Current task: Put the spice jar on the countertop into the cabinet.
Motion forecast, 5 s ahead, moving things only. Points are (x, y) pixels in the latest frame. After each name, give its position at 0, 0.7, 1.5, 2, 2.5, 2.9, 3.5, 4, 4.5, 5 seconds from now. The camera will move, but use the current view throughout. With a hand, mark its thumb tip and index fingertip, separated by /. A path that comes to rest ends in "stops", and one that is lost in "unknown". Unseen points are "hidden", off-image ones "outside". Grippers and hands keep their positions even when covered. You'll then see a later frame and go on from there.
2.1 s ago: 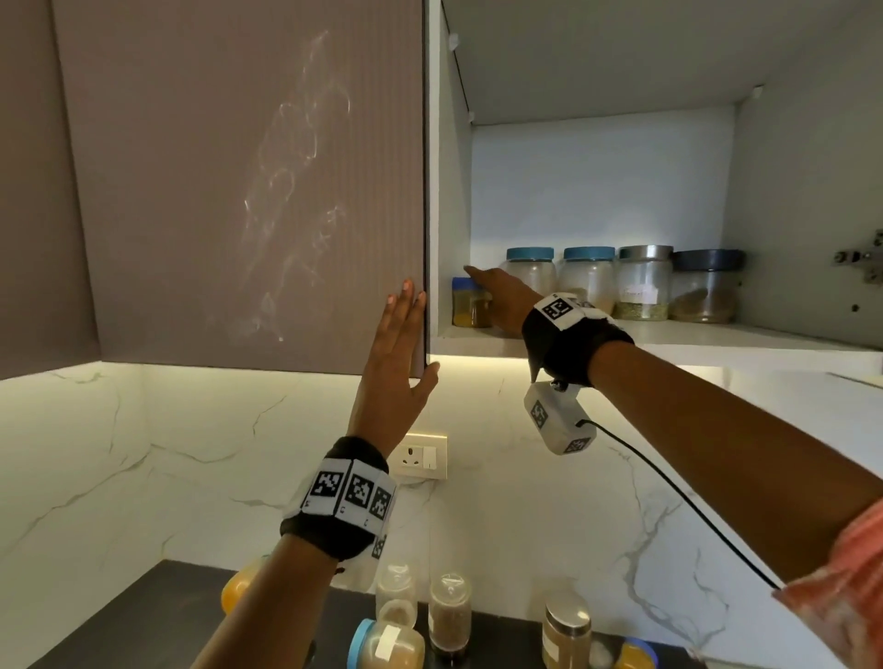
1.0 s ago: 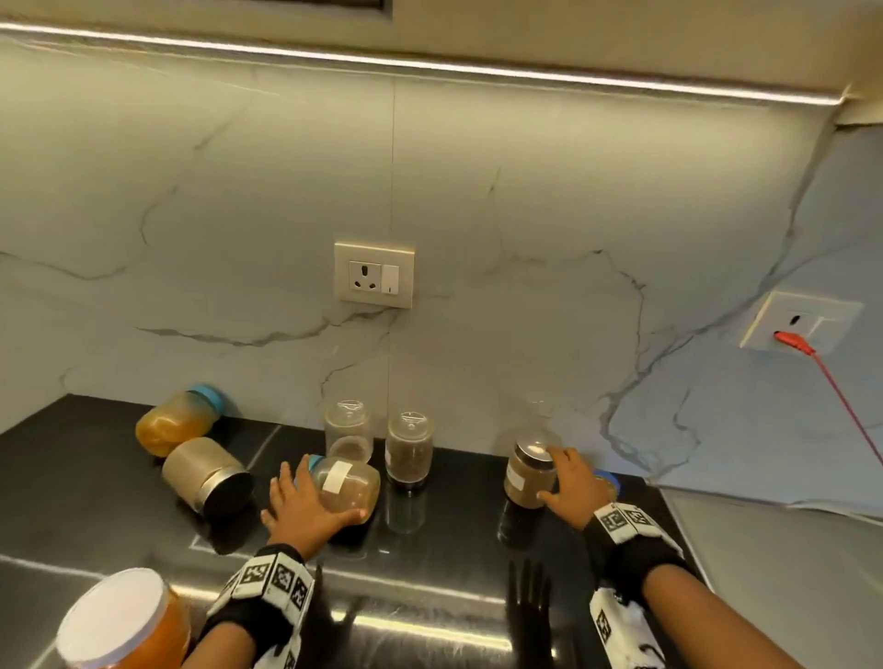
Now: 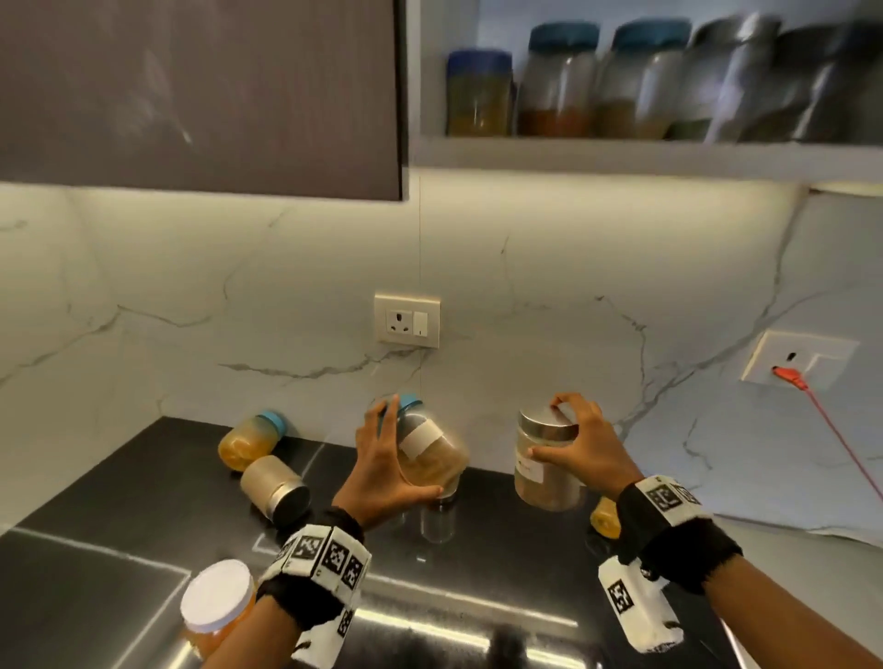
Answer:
teal-lidded labelled jar of brown spice: (428, 444) hidden outside outside (669, 2) (666, 8) (691, 50) (752, 74) (770, 41) (770, 41)
steel-lidded labelled jar of brown spice: (548, 459) outside outside (868, 68) (863, 68) outside (867, 68) (853, 75) stops
left hand: (453, 489)/(402, 396) (625, 353)/(622, 47) (659, 129)/outside (661, 105)/outside (644, 108)/outside (653, 107)/outside (633, 111)/(621, 114) (615, 128)/(593, 151) (628, 121)/(603, 142) (404, 460)/(409, 446)
right hand: (529, 451)/(548, 405) (805, 200)/(873, 74) (882, 22)/outside outside (843, 96)/(853, 43) outside (705, 27)/outside (765, 35)/(764, 5) (729, 2)/(701, 7) (512, 385)/(502, 406)

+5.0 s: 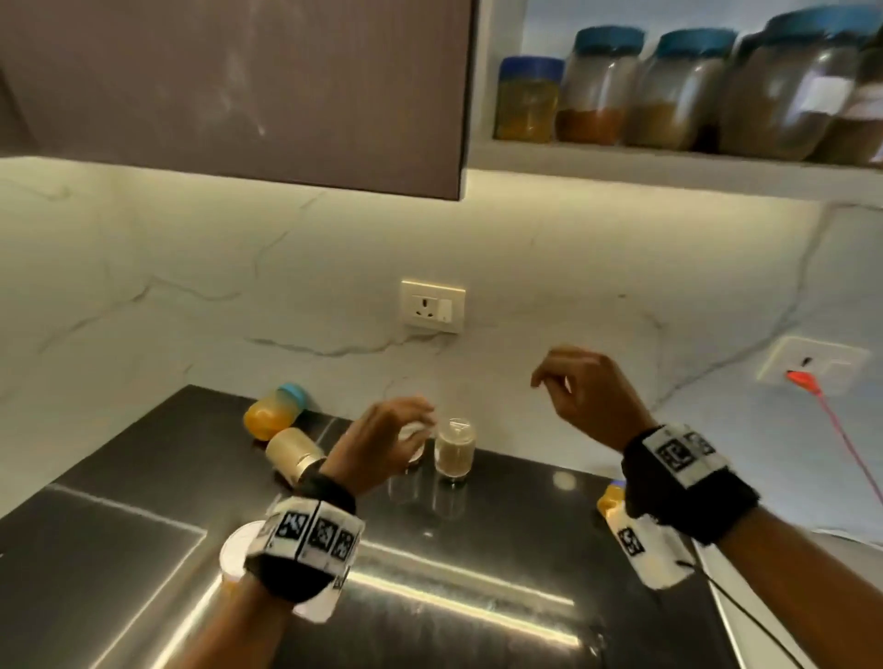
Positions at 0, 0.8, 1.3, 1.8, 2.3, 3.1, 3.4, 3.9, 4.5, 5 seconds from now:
white-lidded jar of orange spice: (243, 557) (285, 535) (331, 518) (372, 490) (509, 414) (710, 149) outside (626, 58) (619, 71) (610, 75)
steel-lidded jar of dark spice: (454, 450) (438, 441) (446, 457) (472, 464) (674, 394) outside outside (808, 61) (723, 75) (704, 81)
left hand: (436, 438)/(440, 426) (305, 543)/(273, 493) (348, 531)/(320, 480) (393, 497)/(363, 443) (528, 401)/(479, 339) (747, 84)/outside outside outside (654, 121)/outside (640, 122)/outside
right hand: (543, 375)/(532, 395) (429, 471)/(422, 452) (443, 470)/(435, 423) (464, 448)/(492, 455) (670, 407)/(641, 380) outside outside (779, 92)/outside (750, 54)/outside (728, 52)/outside

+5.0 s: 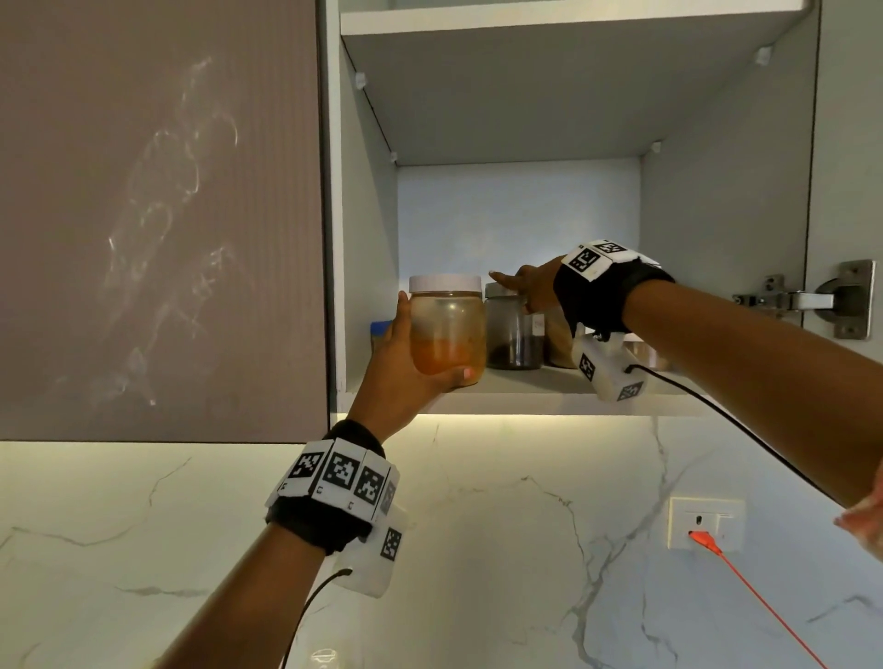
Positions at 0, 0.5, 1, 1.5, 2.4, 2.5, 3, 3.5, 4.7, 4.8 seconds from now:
nearly empty steel-lidded clear jar: (324, 659) (324, 659) (324, 659) (324, 659) (324, 659) (324, 659) (324, 659) outside (417, 609) (422, 580)
small blue-lidded jar of yellow spice: outside outside outside outside outside outside outside outside (514, 587) (519, 559)
left hand: (466, 367)/(417, 291) (459, 341)/(429, 330) (441, 364)/(440, 382) (443, 365)/(439, 382) outside outside outside outside/(316, 668) (388, 584)/(404, 605) (393, 564)/(409, 575)
right hand: (526, 307)/(494, 267) (447, 293)/(438, 282) (469, 314)/(452, 285) (464, 305)/(457, 296) outside outside outside outside (494, 627)/(508, 555) (501, 599)/(515, 528)

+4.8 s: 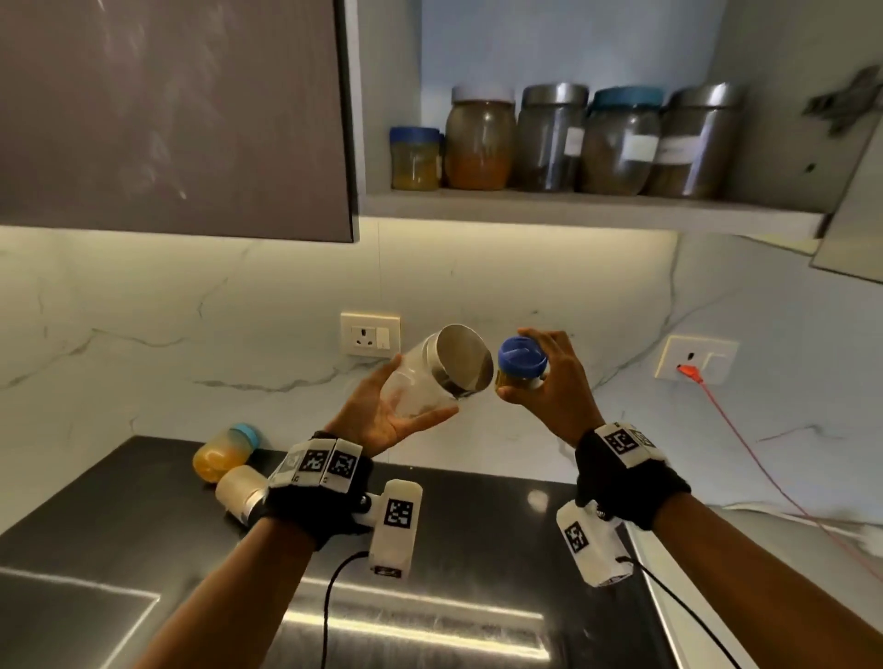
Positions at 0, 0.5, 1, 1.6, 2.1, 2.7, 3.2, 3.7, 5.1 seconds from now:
nearly empty steel-lidded clear jar: (436, 372) (496, 347) (525, 368) (460, 262) (346, 233) (311, 251) (450, 203) (709, 137) hidden
small blue-lidded jar of yellow spice: (520, 366) (572, 344) (583, 356) (597, 254) (481, 152) (402, 161) stops
left hand: (412, 353)/(425, 367) (446, 336)/(486, 353) (509, 381)/(503, 336) (479, 282)/(444, 223) (353, 231)/(312, 180) (313, 241)/(271, 189) (466, 197)/(432, 134) (493, 208)/(498, 197) (193, 547)/(208, 531)
right hand: (501, 386)/(520, 336) (544, 352)/(550, 324) (575, 327)/(561, 317) (589, 252)/(619, 209) (461, 157)/(485, 116) (390, 164)/(430, 107) (462, 168)/(466, 97) (702, 103)/(751, 33) (346, 408)/(339, 401)

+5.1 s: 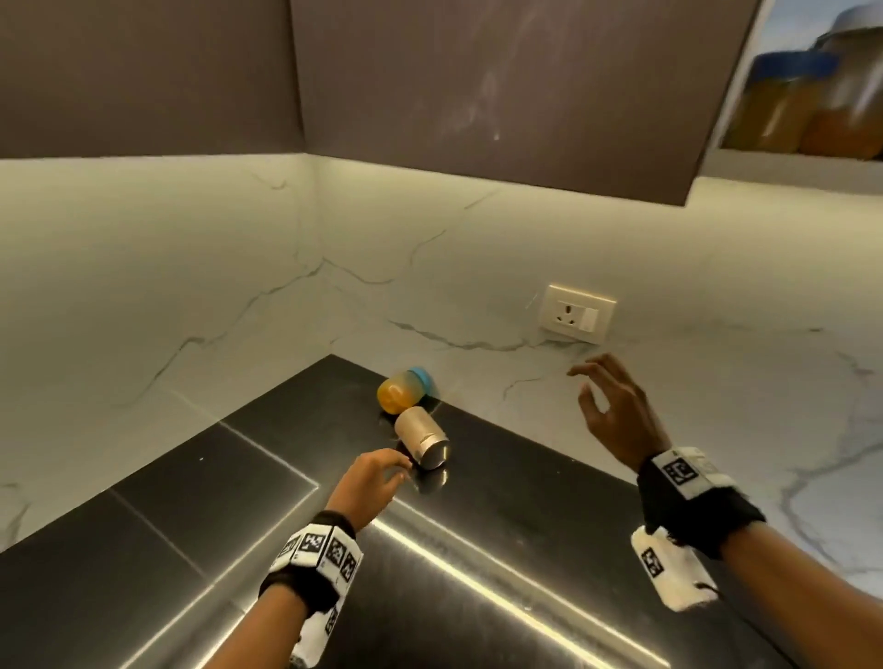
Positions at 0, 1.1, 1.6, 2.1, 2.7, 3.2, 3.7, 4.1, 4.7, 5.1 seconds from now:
steel-lidded jar of beige powder: (422, 437) (419, 436) (495, 446) (853, 388) outside outside outside outside stops
left hand: (404, 475)/(415, 465) (379, 516)/(373, 482) (435, 471)/(437, 461) (707, 299)/(722, 291) outside outside outside (874, 223)/outside (455, 460)/(459, 438) (373, 484)/(371, 454)
right hand: (578, 391)/(569, 381) (417, 461)/(444, 435) (491, 451)/(514, 414) (811, 341)/(840, 291) outside outside outside outside (581, 411)/(573, 412) (439, 424)/(447, 422)

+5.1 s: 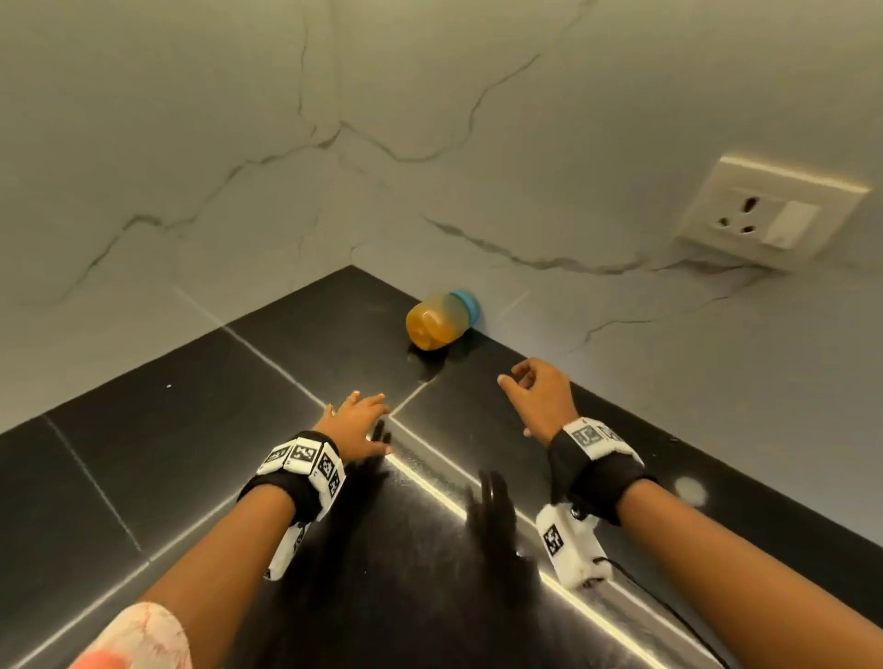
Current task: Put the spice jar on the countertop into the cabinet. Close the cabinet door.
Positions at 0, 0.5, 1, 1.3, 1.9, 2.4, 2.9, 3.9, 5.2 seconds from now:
teal-lidded jar of yellow spice: (441, 320) (435, 317) (413, 332) (393, 355) (557, 415) hidden hidden hidden hidden
left hand: (392, 449)/(391, 405) (398, 446)/(389, 389) (398, 446)/(390, 390) (397, 444)/(389, 391) (429, 450)/(424, 427) outside unknown
right hand: (496, 377)/(506, 374) (415, 334)/(456, 303) (429, 350)/(440, 319) (382, 346)/(407, 320) (538, 398)/(574, 393) unknown

